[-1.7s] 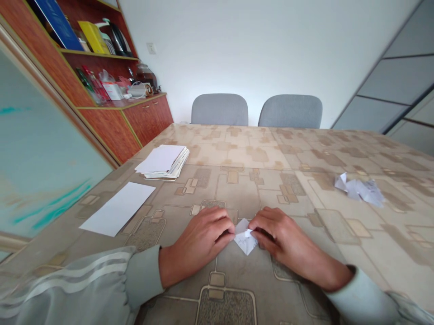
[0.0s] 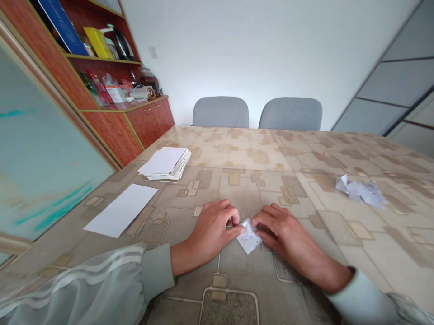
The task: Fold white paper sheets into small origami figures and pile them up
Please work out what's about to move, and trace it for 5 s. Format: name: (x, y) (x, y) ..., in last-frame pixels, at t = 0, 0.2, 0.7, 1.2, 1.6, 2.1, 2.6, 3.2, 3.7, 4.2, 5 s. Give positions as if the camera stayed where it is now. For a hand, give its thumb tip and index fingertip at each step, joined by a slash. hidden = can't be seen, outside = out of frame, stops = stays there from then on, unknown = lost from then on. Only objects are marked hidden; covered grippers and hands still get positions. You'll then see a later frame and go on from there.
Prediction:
small white origami boat: (248, 237) (248, 238) (248, 239) (251, 238) (254, 236) (252, 223) (248, 230) (248, 229) (248, 228) (249, 226) (245, 227)
left hand: (242, 229)/(236, 228) (246, 231)/(239, 232) (244, 231)/(238, 229) (248, 228)/(242, 238) (249, 226)/(246, 231) (248, 225)/(245, 221) (249, 236)/(240, 240) (243, 234)/(241, 240) (238, 227)/(235, 232) (247, 233)/(244, 234) (247, 229)/(247, 229)
right hand: (255, 230)/(254, 232) (249, 237)/(253, 240) (250, 233)/(248, 222) (249, 229)/(257, 238) (253, 226)/(258, 230) (254, 225)/(258, 231) (253, 234)/(256, 239) (255, 236)/(256, 240) (250, 227)/(253, 230) (248, 224)/(254, 227) (253, 228)/(250, 232)

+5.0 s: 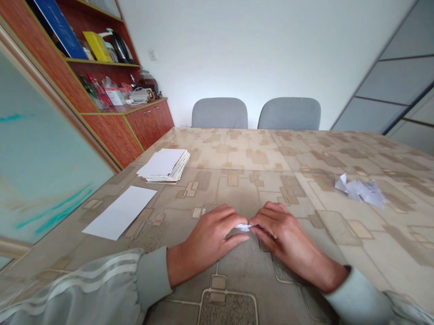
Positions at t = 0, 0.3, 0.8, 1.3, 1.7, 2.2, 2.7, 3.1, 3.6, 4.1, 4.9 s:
left hand: (246, 230)/(245, 229) (245, 227)/(244, 235) (239, 222)/(240, 229) (239, 217)/(236, 224) (244, 220)/(242, 224) (246, 223)/(234, 219) (244, 221)/(237, 220) (250, 241)/(252, 210) (237, 236)/(250, 209) (246, 218)/(248, 213) (251, 231)/(244, 236)
right hand: (251, 228)/(248, 233) (248, 231)/(250, 238) (253, 228)/(257, 240) (255, 223)/(260, 238) (254, 223)/(253, 236) (255, 221)/(248, 236) (252, 225)/(249, 232) (257, 229)/(253, 224) (255, 231)/(246, 232) (256, 227)/(253, 236) (251, 225)/(250, 228)

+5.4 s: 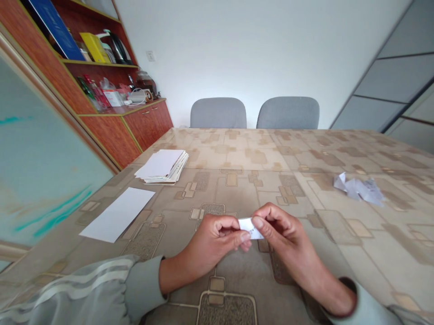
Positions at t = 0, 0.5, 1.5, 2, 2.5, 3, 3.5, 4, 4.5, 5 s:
small white origami boat: (249, 228) (253, 235) (247, 220) (250, 227) (248, 236) (245, 238) (246, 237) (243, 229) (244, 232) (245, 215)
left hand: (252, 235)/(250, 243) (253, 241)/(248, 253) (243, 224)/(243, 219) (248, 230)/(244, 232) (244, 230)/(241, 238) (245, 228)/(243, 229) (243, 227)/(242, 235) (240, 226)/(243, 233) (243, 227)/(241, 233) (229, 208)/(229, 213)
right hand: (252, 221)/(253, 232) (248, 224)/(252, 235) (249, 227)/(256, 238) (253, 220)/(255, 229) (249, 227)/(253, 238) (249, 226)/(253, 237) (248, 226)/(251, 235) (248, 229)/(249, 231) (248, 230)/(249, 237) (262, 211)/(262, 218)

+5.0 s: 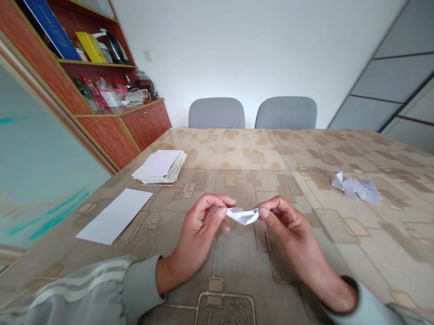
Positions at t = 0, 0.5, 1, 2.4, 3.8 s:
long white paper sheet: (115, 216) (115, 216) (115, 216) (115, 216) (186, 177)
left hand: (227, 209)/(227, 213) (226, 207)/(224, 210) (242, 227)/(234, 210) (236, 211)/(236, 212) (176, 188)/(175, 186)
right hand: (260, 211)/(260, 219) (251, 226)/(255, 217) (250, 225)/(251, 221) (263, 220)/(252, 231) (353, 168)/(350, 164)

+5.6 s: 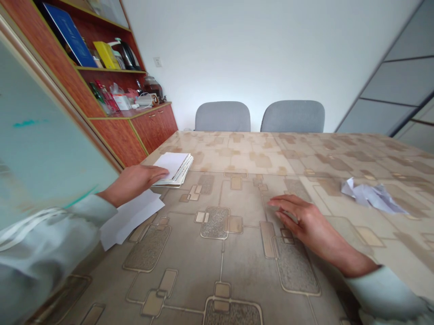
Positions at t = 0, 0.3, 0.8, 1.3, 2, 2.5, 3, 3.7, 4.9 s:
small white paper sheet: (170, 166) (170, 167) (166, 170) (222, 226) (246, 248) (259, 259) (252, 242) stops
right hand: (280, 211)/(268, 208) (279, 211)/(268, 208) (280, 211)/(269, 209) (259, 254)/(246, 222) (262, 245)/(264, 258) (263, 233)/(264, 248) (276, 269)/(264, 252) (263, 231)/(271, 240) (280, 278)/(262, 264)

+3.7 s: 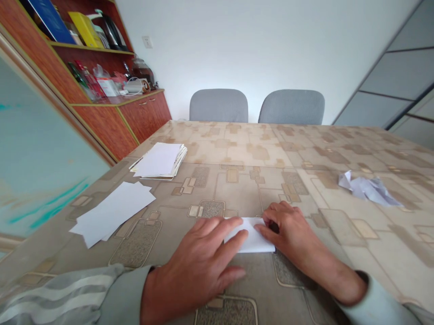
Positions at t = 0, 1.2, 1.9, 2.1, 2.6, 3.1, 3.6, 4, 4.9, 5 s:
small white paper sheet: (250, 235) (248, 235) (247, 230) (247, 229) (241, 245) (241, 231) stops
left hand: (245, 273)/(246, 236) outside/(251, 253) (233, 259)/(235, 248) (227, 241)/(234, 242) (232, 248)/(234, 253) (234, 234)/(230, 236) (236, 225)/(233, 226) (236, 225)/(238, 215) (229, 313)/(245, 243) (229, 311)/(245, 243)
right hand: (259, 224)/(268, 234) (276, 273)/(258, 258) (256, 244)/(250, 250) (252, 242)/(247, 248) (251, 238)/(243, 247) (249, 256)/(254, 254) (246, 232)/(256, 243) (249, 229)/(254, 232) (253, 228)/(254, 224) (253, 228)/(253, 224)

